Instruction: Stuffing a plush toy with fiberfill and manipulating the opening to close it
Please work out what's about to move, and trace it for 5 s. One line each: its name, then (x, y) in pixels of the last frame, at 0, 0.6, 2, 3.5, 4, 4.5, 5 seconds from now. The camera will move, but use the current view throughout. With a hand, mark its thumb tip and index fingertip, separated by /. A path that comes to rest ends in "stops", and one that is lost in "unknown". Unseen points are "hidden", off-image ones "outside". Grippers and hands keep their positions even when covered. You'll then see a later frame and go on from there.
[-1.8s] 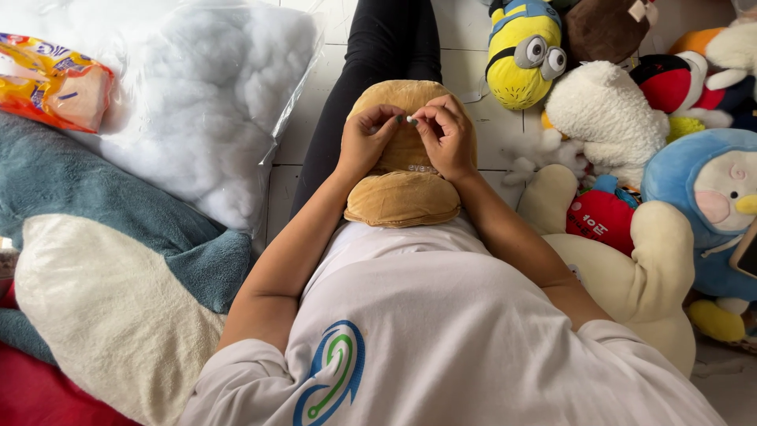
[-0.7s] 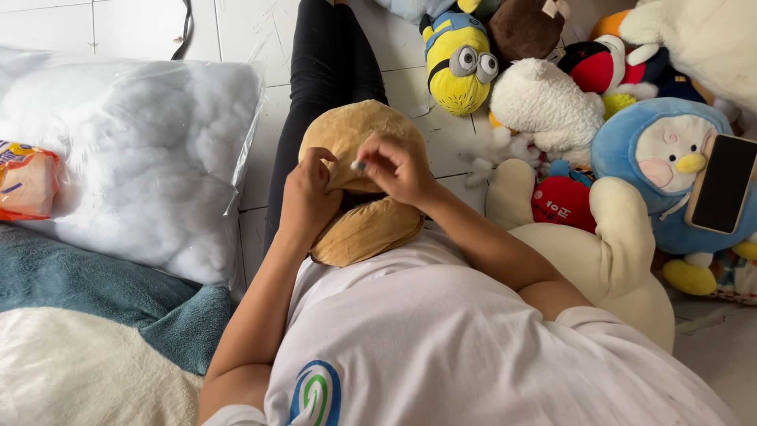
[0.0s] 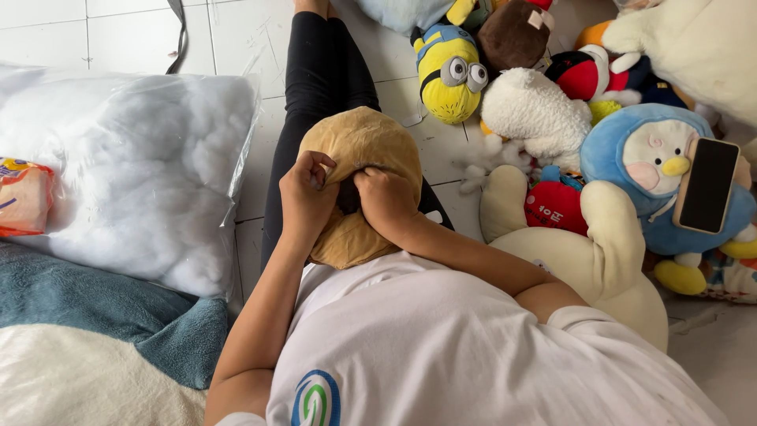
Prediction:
small plastic toy eye piece: hidden hidden (334, 149) (346, 162) (339, 162) stops
left hand: (329, 191)/(330, 169) (348, 228)/(318, 189) (338, 155)/(333, 133) (348, 165)/(345, 154) (344, 166)/(342, 149) (340, 163)/(338, 156) (339, 165)/(337, 149)
right hand: (365, 184)/(365, 193) (368, 217)/(377, 199) (347, 156)/(343, 140) (346, 158)/(348, 160) (345, 165)/(339, 155) (344, 170)/(346, 168) (345, 164)/(347, 165)

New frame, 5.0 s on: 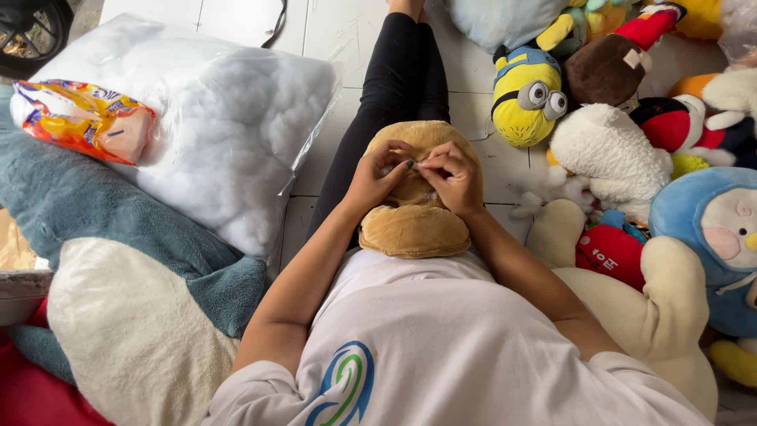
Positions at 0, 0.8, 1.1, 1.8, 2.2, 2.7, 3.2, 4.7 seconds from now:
left hand: (410, 163)/(411, 147) (418, 171)/(419, 165) (411, 162)/(416, 160) (409, 169)/(416, 160) (408, 169)/(415, 154) (409, 168)/(414, 149) (414, 169)/(418, 164) (409, 166)/(411, 165)

